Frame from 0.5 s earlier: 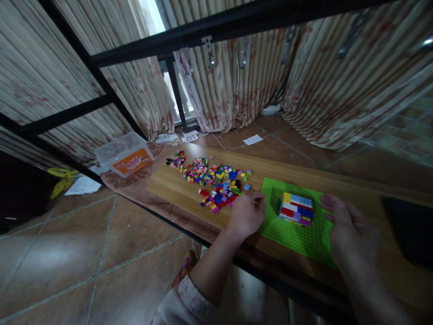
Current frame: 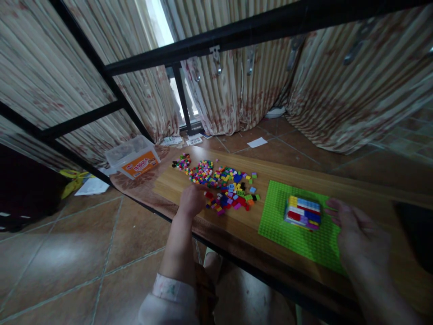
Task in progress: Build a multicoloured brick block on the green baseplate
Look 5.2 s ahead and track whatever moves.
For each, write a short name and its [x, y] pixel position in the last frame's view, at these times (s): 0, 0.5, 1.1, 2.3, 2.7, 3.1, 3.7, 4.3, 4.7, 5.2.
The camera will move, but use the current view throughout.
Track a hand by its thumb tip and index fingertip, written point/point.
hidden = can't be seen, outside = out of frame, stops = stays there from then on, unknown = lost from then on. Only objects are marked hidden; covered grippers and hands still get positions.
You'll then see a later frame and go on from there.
red brick: [208, 195] [235, 200] [288, 211] [315, 221] [312, 221] [311, 221] [310, 220] [311, 220] [313, 224] [313, 224]
left hand: [200, 198]/[209, 191] [209, 190]/[211, 187] [288, 211]/[288, 224] [285, 214]/[290, 219] [286, 216]/[290, 219] [286, 216]/[292, 219] [288, 219]/[290, 221] [287, 219]/[290, 219] [285, 220]/[292, 215] [256, 201]/[262, 197]

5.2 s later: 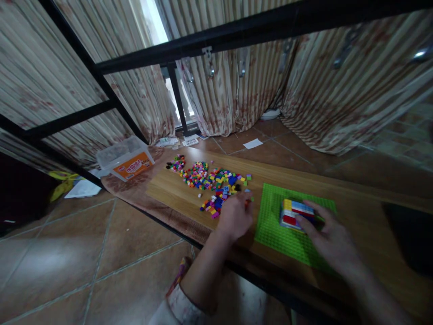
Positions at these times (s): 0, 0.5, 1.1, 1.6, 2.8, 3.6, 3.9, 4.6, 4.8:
dark blue brick: hidden hidden hidden hidden [234, 189] [224, 187] [220, 186] [258, 196] [278, 199]
left hand: [250, 204]/[257, 200] [217, 220]/[208, 201] [205, 197]/[206, 186] [185, 177]/[184, 174] [238, 192]/[241, 185] [227, 192]/[231, 186] [220, 186]/[221, 180] [260, 192]/[260, 191] [279, 198]/[279, 195]
right hand: [298, 215]/[302, 203] [241, 219]/[240, 208] [243, 205]/[242, 202] [225, 201]/[225, 197] [235, 191]/[236, 193] [252, 189]/[250, 184] [247, 175]/[246, 170] [264, 191]/[254, 192] [285, 196]/[276, 195]

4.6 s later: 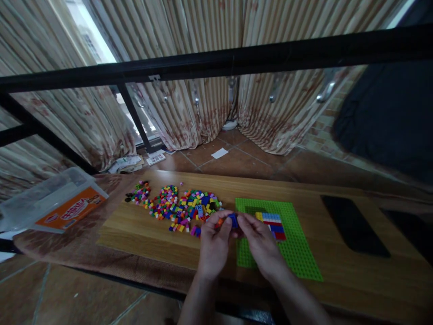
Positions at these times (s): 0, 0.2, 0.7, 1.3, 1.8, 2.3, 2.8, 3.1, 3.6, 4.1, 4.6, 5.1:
dark blue brick: [233, 220] [252, 220] [265, 211] [262, 215] stops
light blue brick: hidden hidden hidden hidden hidden hidden hidden hidden hidden hidden [224, 208] [262, 219]
left hand: [234, 218]/[234, 215] [252, 220]/[251, 215] [251, 214]/[254, 208] [259, 211]/[261, 210] [261, 211]/[257, 205] [259, 212]/[256, 206] [202, 206]/[199, 199] [206, 207]/[207, 200] [206, 207]/[207, 200] [198, 218]/[201, 199] [223, 205]/[223, 199] [261, 218]/[258, 209]
right hand: [238, 216]/[228, 216] [257, 219]/[249, 215] [272, 211]/[263, 208] [267, 215]/[257, 212] [266, 215]/[259, 212] [267, 217]/[261, 209] [271, 216]/[265, 212] [271, 216]/[265, 212] [280, 211]/[272, 210] [278, 215]/[272, 213] [282, 212]/[277, 206] [264, 226]/[260, 216]

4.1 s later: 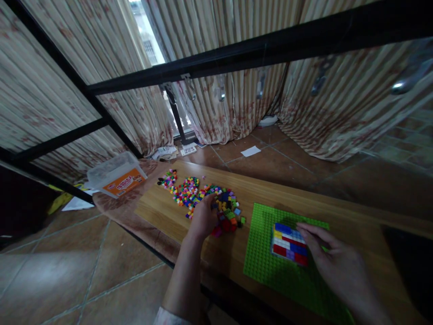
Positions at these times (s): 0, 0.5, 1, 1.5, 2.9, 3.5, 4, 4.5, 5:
light blue brick: hidden [238, 208] [279, 230] [277, 236] [243, 226] [227, 220] [215, 215] [211, 214] [231, 223]
small pink brick: hidden hidden [281, 231] [278, 233] [249, 223] [236, 226] [239, 221] [240, 230] hidden
left hand: [213, 211]/[219, 194] [237, 205]/[238, 198] [276, 229]/[275, 219] [278, 232]/[277, 228] [244, 220]/[247, 221] [231, 219]/[233, 227] [218, 211]/[223, 215] [217, 211]/[217, 210] [235, 221]/[234, 214]
right hand: [302, 231]/[297, 227] [307, 229]/[303, 221] [278, 239]/[276, 226] [276, 242]/[272, 234] [250, 229]/[246, 221] [236, 233]/[235, 222] [235, 225]/[235, 218] [241, 230]/[238, 220] [236, 229]/[229, 219]

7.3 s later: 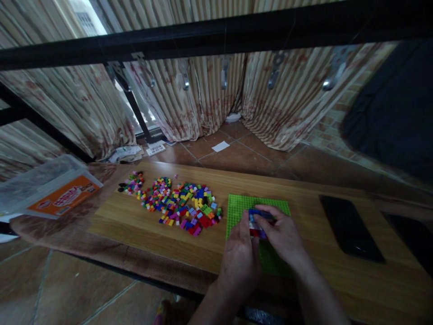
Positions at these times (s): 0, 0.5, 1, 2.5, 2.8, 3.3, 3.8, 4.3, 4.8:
lime green brick: hidden hidden hidden hidden hidden hidden [257, 223] [276, 213] [267, 213]
left hand: [254, 239]/[249, 213] [254, 240]/[248, 214] [252, 239]/[245, 212] [207, 216]/[211, 208] [208, 218]/[211, 210] [232, 218]/[232, 208] [259, 229]/[251, 211] [244, 217]/[240, 207] [252, 226]/[251, 213]
right hand: [255, 215]/[254, 208] [254, 214]/[253, 209] [258, 211]/[255, 208] [271, 206]/[267, 205] [272, 207]/[268, 205] [268, 216]/[263, 207] [260, 232]/[252, 220] [276, 217]/[271, 208] [264, 216]/[262, 208]

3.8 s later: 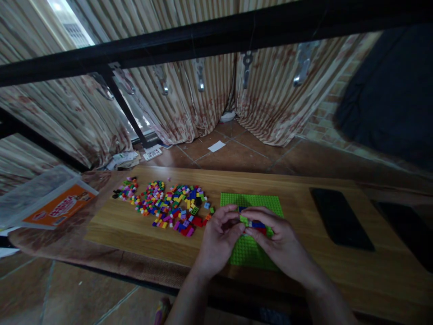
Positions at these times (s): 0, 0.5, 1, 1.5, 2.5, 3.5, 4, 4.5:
lime green brick: [244, 220] [264, 210] [256, 210] [257, 211] [256, 211] [256, 211] [256, 211] hidden
left hand: [246, 226]/[240, 209] [234, 215]/[231, 206] [242, 224]/[242, 211] [244, 224]/[242, 211] [243, 224]/[240, 210] [212, 209]/[215, 212] [233, 209]/[232, 205] [248, 214]/[247, 210]
right hand: [247, 229]/[239, 217] [265, 213]/[260, 205] [254, 213]/[253, 205] [259, 213]/[254, 208] [255, 212]/[253, 209] [272, 206]/[267, 204] [261, 215]/[257, 206] [256, 219]/[250, 213]

